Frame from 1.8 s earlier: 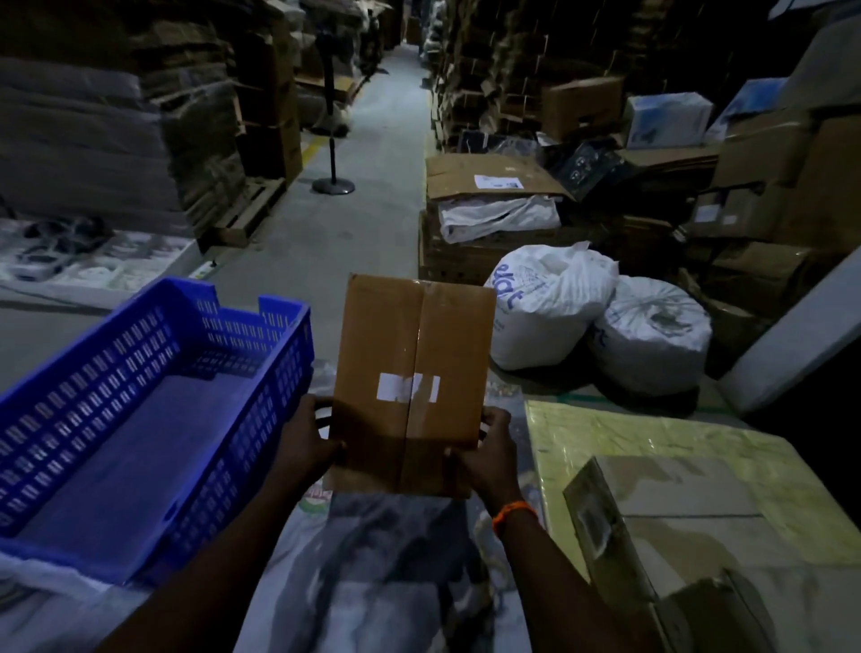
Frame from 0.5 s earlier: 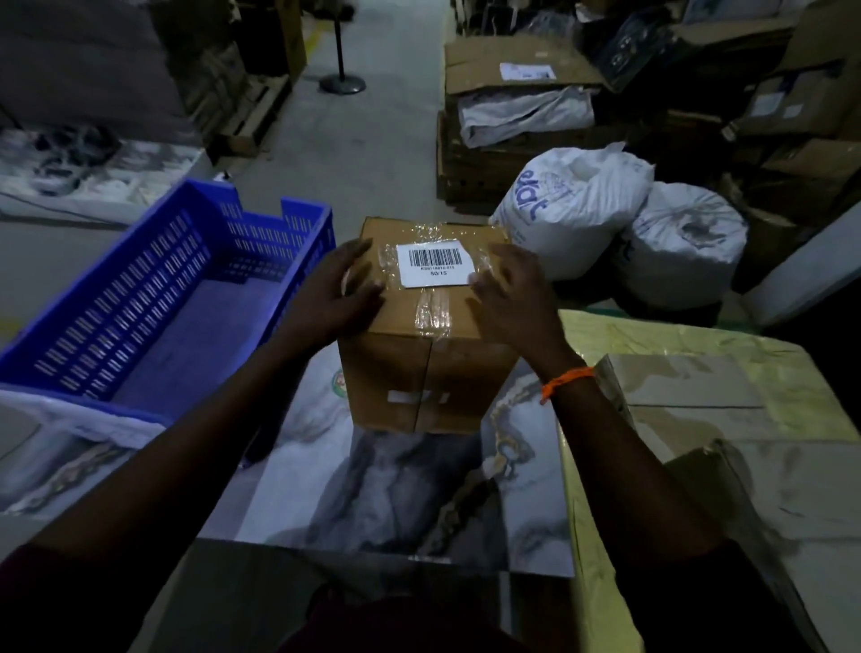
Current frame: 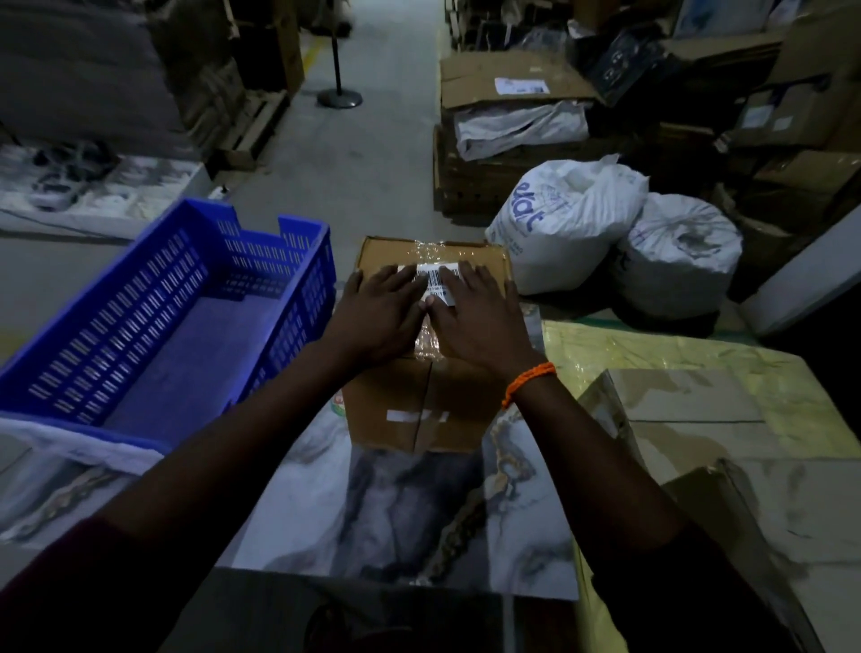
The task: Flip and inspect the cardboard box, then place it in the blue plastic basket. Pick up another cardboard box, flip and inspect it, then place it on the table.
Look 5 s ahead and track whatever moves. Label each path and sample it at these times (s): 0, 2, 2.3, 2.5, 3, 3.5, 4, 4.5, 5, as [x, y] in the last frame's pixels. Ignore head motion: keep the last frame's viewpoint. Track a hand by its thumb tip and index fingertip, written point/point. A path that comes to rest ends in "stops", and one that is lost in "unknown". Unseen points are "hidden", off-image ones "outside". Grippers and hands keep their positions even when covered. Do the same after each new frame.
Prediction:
brown cardboard box with barcode label: [425, 342] hidden [159, 193] [172, 230] [167, 229] stops

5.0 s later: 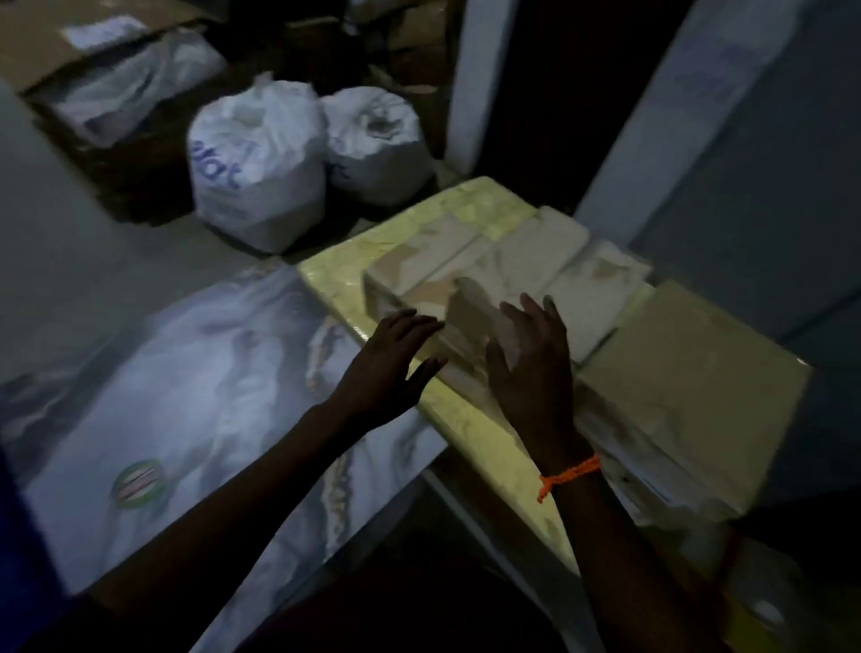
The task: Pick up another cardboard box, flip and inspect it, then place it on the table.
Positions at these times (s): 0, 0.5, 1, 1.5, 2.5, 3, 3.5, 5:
beige taped cardboard box with UN 3481 mark: [545, 289] [545, 289] [524, 296] [505, 255] [247, 414] [251, 421] [273, 420] [250, 380]
left hand: [444, 356]/[439, 325] [584, 352]/[585, 327] [528, 310]/[475, 274] [498, 270]/[453, 245] [246, 514]/[196, 524] [252, 508]/[193, 513] [177, 441]/[143, 432] [82, 496]/[107, 478]
right hand: [493, 342]/[504, 309] [637, 399]/[667, 378] [576, 338]/[602, 320] [559, 298]/[590, 279] [314, 444]/[303, 391] [317, 441]/[318, 374] [267, 370]/[274, 334] [327, 339]/[312, 332]

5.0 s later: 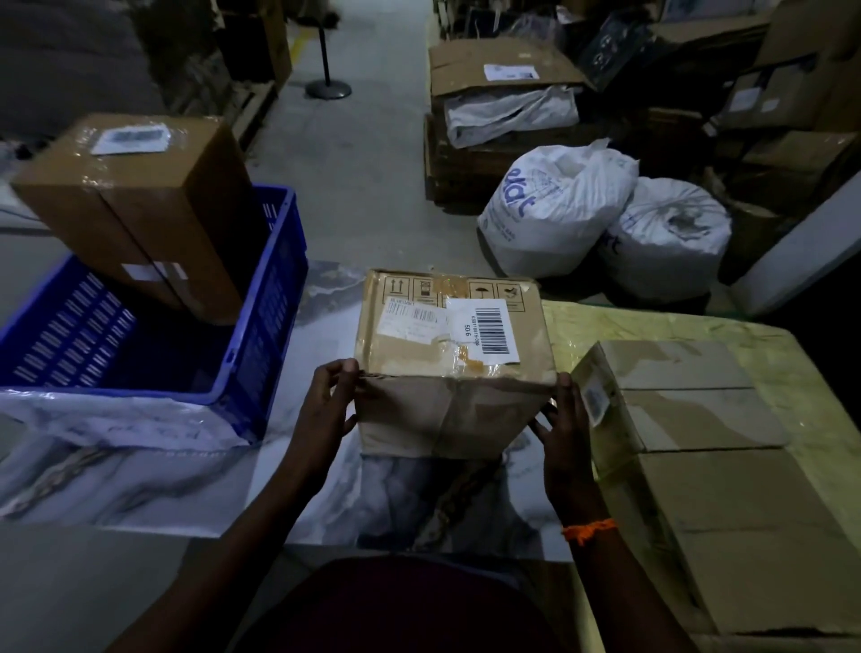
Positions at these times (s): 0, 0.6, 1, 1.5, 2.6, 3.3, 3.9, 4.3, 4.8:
beige taped cardboard box with UN 3481 mark: [453, 364] [452, 359] [456, 305] [431, 362] [427, 378] [457, 329] [493, 323] [507, 322] [420, 300]
left hand: [346, 364]/[357, 363] [361, 304]/[371, 305] [385, 303]/[376, 265] [369, 366]/[364, 356] [362, 343]/[349, 333] [402, 288]/[380, 280] [423, 307]/[412, 317] [436, 304]/[414, 266] [424, 272]/[396, 243]
right hand: [554, 381]/[546, 366] [536, 314]/[529, 321] [519, 280]/[524, 276] [494, 375]/[508, 373] [476, 335]/[488, 330] [516, 287]/[533, 284] [557, 334]/[570, 333] [574, 327]/[590, 322] [440, 323]/[447, 289]

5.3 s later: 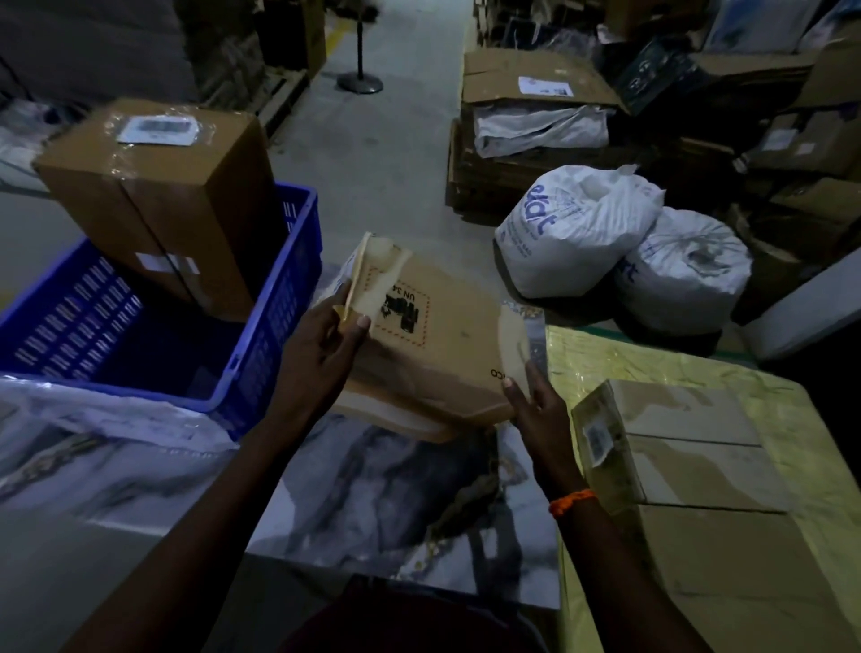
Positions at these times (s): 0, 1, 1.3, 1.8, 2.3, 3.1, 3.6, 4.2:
beige taped cardboard box with UN 3481 mark: [428, 343] [446, 376] [461, 339] [447, 395] [443, 433] [444, 413] [458, 363] [458, 385]
left hand: [360, 319]/[361, 315] [367, 352]/[360, 320] [382, 336]/[374, 298] [372, 357]/[361, 350] [349, 455]/[338, 424] [389, 354]/[373, 324] [369, 330]/[359, 338] [374, 379]/[355, 351]
right hand: [507, 382]/[528, 362] [522, 356]/[537, 346] [525, 331]/[543, 328] [543, 393]/[545, 390] [530, 467]/[540, 454] [520, 374]/[531, 367] [561, 372]/[577, 365] [549, 406]/[577, 387]

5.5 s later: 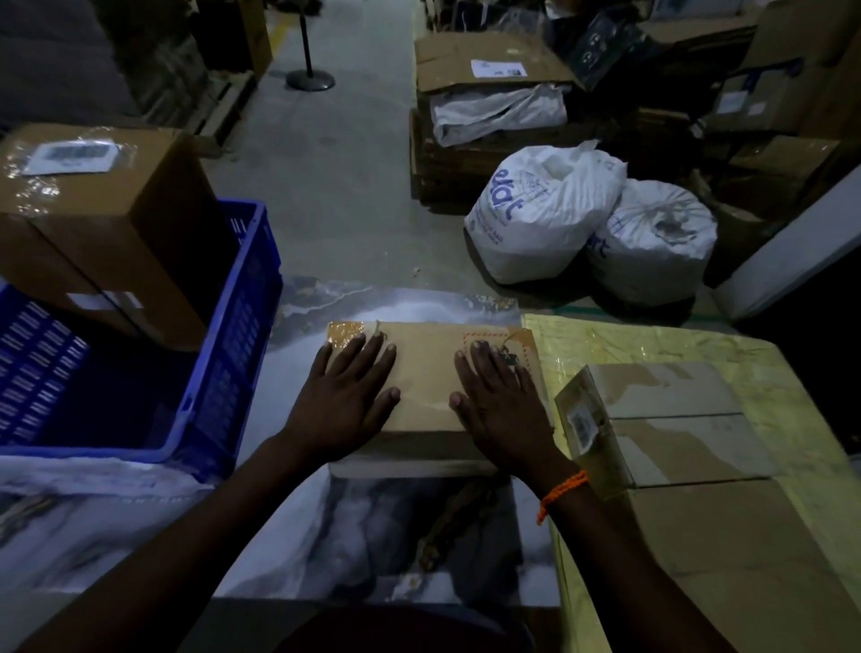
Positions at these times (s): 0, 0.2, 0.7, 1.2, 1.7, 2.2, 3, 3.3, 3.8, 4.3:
left hand: [394, 389]/[388, 350] [393, 388]/[388, 350] [382, 355]/[348, 323] [360, 363]/[332, 341] [357, 464]/[340, 435] [417, 411]/[408, 378] [403, 447]/[392, 411] [402, 447]/[390, 411] [376, 384]/[331, 361] [359, 343]/[335, 316]
right hand: [456, 394]/[462, 355] [458, 394]/[462, 355] [502, 345]/[519, 343] [524, 366]/[546, 367] [508, 441]/[523, 442] [427, 402]/[444, 366] [445, 460]/[452, 418] [444, 456]/[448, 420] [494, 388]/[522, 360] [518, 356]/[558, 327]

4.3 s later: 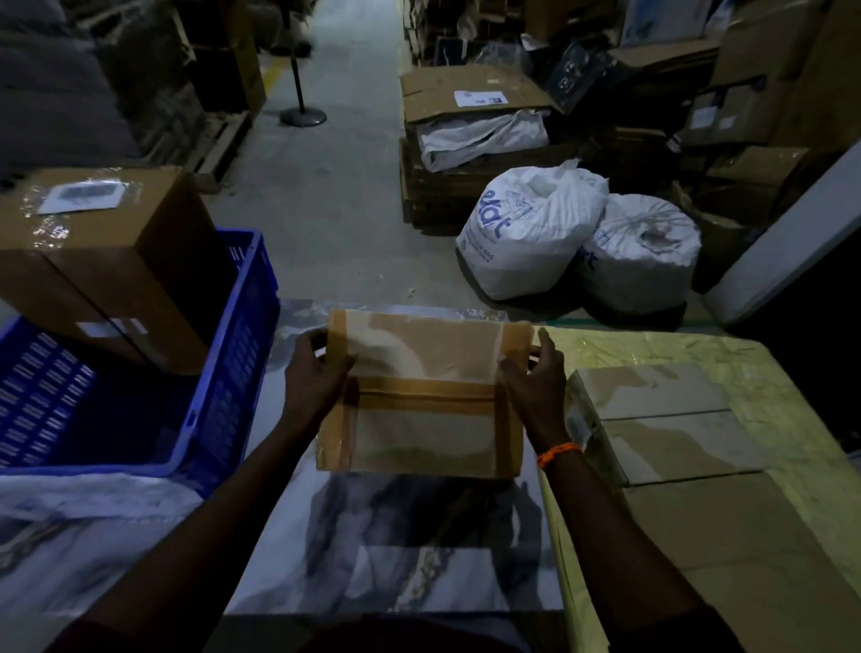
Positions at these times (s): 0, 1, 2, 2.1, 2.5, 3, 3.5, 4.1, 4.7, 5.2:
beige taped cardboard box with UN 3481 mark: [424, 393] [426, 423] [427, 420] [427, 420] [425, 422] [436, 392] [424, 413] [422, 425] stops
left hand: [352, 354]/[328, 331] [342, 455]/[322, 431] [381, 462]/[387, 444] [383, 456]/[386, 444] [382, 426]/[379, 411] [379, 384]/[367, 349] [347, 412]/[331, 400] [358, 453]/[333, 425] [412, 435]/[396, 408] [398, 455]/[387, 416]
right hand: [504, 360]/[541, 332] [523, 438]/[529, 433] [459, 462]/[448, 439] [459, 457]/[449, 436] [482, 421]/[479, 402] [504, 354]/[525, 360] [502, 399]/[517, 409] [476, 439]/[510, 411] [428, 427]/[443, 391] [436, 456]/[455, 413]

